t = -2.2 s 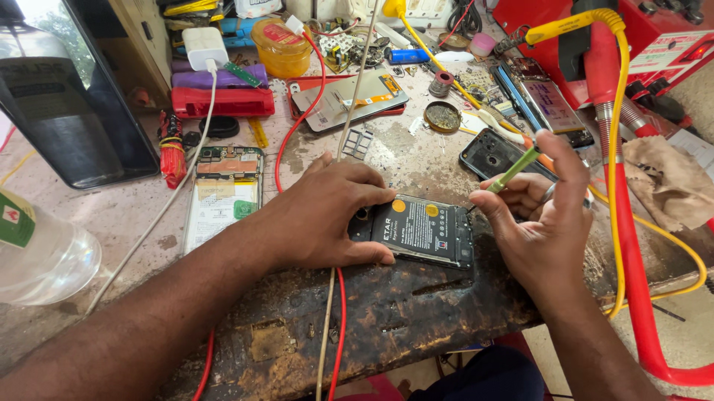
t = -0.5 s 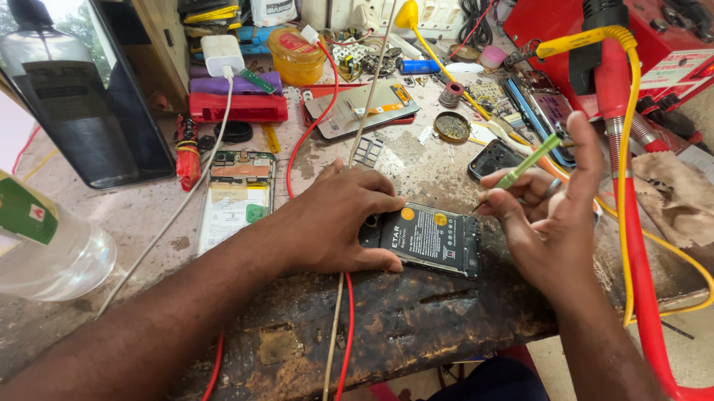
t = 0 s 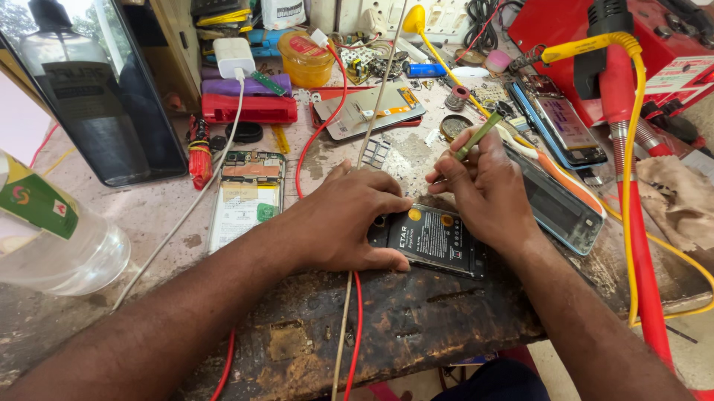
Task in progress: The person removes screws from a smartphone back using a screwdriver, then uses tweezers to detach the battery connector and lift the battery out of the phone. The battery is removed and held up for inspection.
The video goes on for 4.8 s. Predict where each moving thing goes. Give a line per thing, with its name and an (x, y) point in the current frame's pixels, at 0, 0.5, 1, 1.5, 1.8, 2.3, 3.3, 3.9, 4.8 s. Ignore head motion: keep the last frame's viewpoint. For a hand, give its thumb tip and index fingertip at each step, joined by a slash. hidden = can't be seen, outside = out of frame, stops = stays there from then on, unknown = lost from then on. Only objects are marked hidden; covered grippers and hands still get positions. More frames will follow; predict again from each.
green precision screwdriver: (470, 145) (549, 184) (533, 199) (512, 207) (528, 206) (517, 209) (520, 204) (536, 187) (535, 208)
right hand: (445, 159)/(456, 149) (515, 198)/(569, 146) (496, 218)/(570, 158) (498, 215)/(534, 172) (499, 218)/(560, 167) (499, 220)/(540, 172) (496, 217)/(552, 157) (511, 204)/(578, 137) (508, 225)/(587, 167)

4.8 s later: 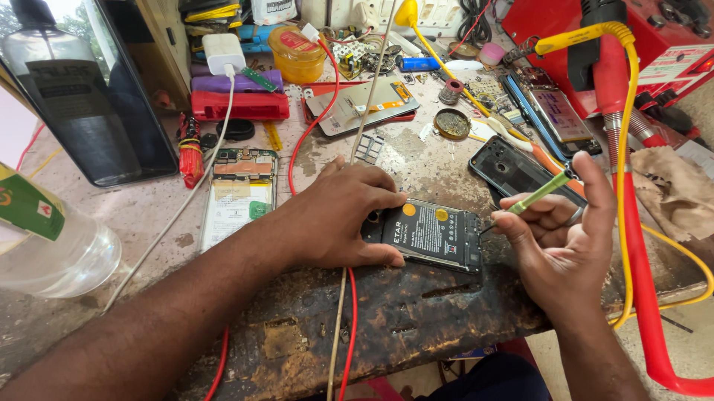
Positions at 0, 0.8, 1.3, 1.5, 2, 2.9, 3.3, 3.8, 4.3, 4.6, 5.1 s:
green precision screwdriver: (529, 200) (513, 200) (518, 198) (519, 198) (538, 201) (514, 215) (511, 208) (499, 213) (504, 206) stops
right hand: (502, 218)/(580, 158) (508, 213)/(545, 163) (499, 215)/(549, 157) (507, 213)/(552, 154) (516, 213)/(592, 167) (481, 232)/(556, 180) (484, 231)/(552, 169) (483, 228)/(522, 185) (485, 220)/(540, 170) (483, 216)/(545, 170) (478, 223)/(546, 165)

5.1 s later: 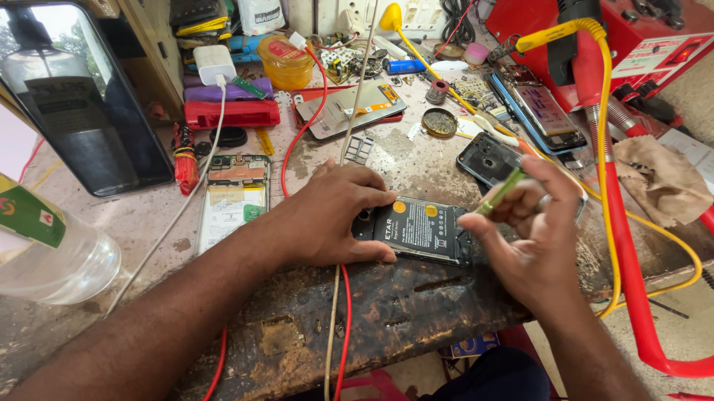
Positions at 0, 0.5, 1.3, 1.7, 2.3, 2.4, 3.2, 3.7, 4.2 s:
green precision screwdriver: (493, 202) (520, 207) (509, 211) (500, 213) (501, 207) (509, 209) (514, 172) (515, 151) (524, 192)
right hand: (468, 218)/(530, 159) (496, 224)/(564, 172) (489, 227)/(534, 180) (499, 221)/(529, 172) (496, 230)/(536, 170) (487, 226)/(554, 168) (494, 187)/(551, 129) (489, 154)/(501, 141) (495, 206)/(569, 145)

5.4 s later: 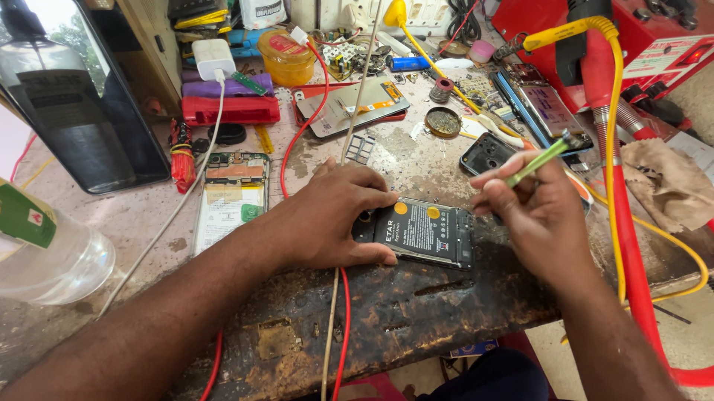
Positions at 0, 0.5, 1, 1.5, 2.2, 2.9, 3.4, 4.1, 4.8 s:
green precision screwdriver: (521, 175) (517, 189) (513, 191) (500, 191) (513, 181) (511, 185) (507, 194) (486, 146) (522, 220)
right hand: (491, 185)/(505, 173) (486, 202)/(506, 178) (480, 203)/(498, 179) (478, 208)/(523, 150) (492, 202)/(558, 130) (490, 202)/(556, 134) (484, 217)/(547, 146) (460, 157)/(471, 149) (490, 236)/(565, 175)

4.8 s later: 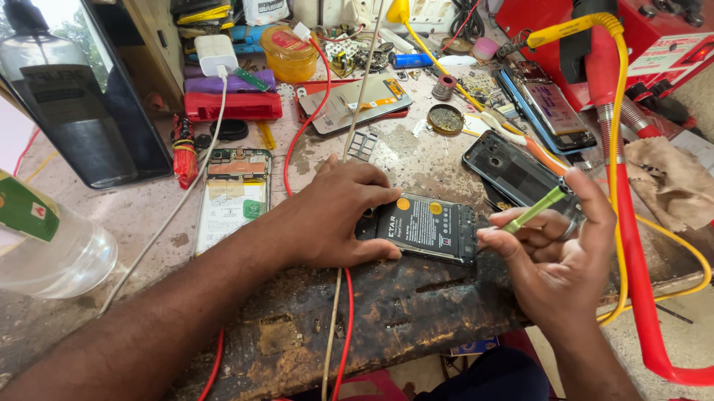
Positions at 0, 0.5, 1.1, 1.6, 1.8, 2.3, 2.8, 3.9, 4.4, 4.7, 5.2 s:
green precision screwdriver: (524, 217) (519, 225) (512, 232) (508, 226) (514, 226) (515, 218) (494, 141) (512, 220) (513, 222) (513, 222) (503, 230)
right hand: (491, 233)/(569, 172) (487, 241)/(563, 185) (500, 248)/(539, 203) (490, 243)/(533, 187) (491, 240)/(549, 187) (492, 242)/(551, 174) (466, 149)/(477, 137) (480, 239)/(551, 176) (480, 240)/(549, 180) (479, 242)/(551, 180) (470, 252)/(537, 190)

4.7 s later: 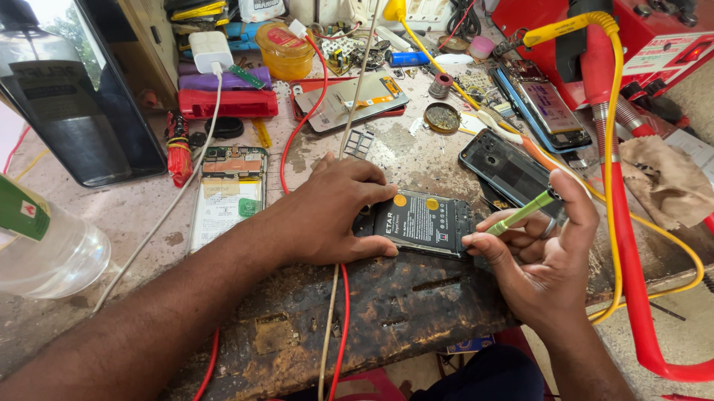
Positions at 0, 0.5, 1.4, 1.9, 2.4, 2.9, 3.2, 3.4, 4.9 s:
green precision screwdriver: (512, 219) (503, 228) (487, 225) (496, 220) (519, 201) (476, 133) (516, 129) (531, 158) (494, 185)
right hand: (478, 239)/(550, 177) (470, 249)/(536, 187) (470, 259)/(496, 186) (476, 256)/(527, 188) (491, 225)/(572, 149) (451, 146)/(463, 136) (481, 142)/(496, 125) (503, 170)/(562, 113) (484, 204)/(524, 143)

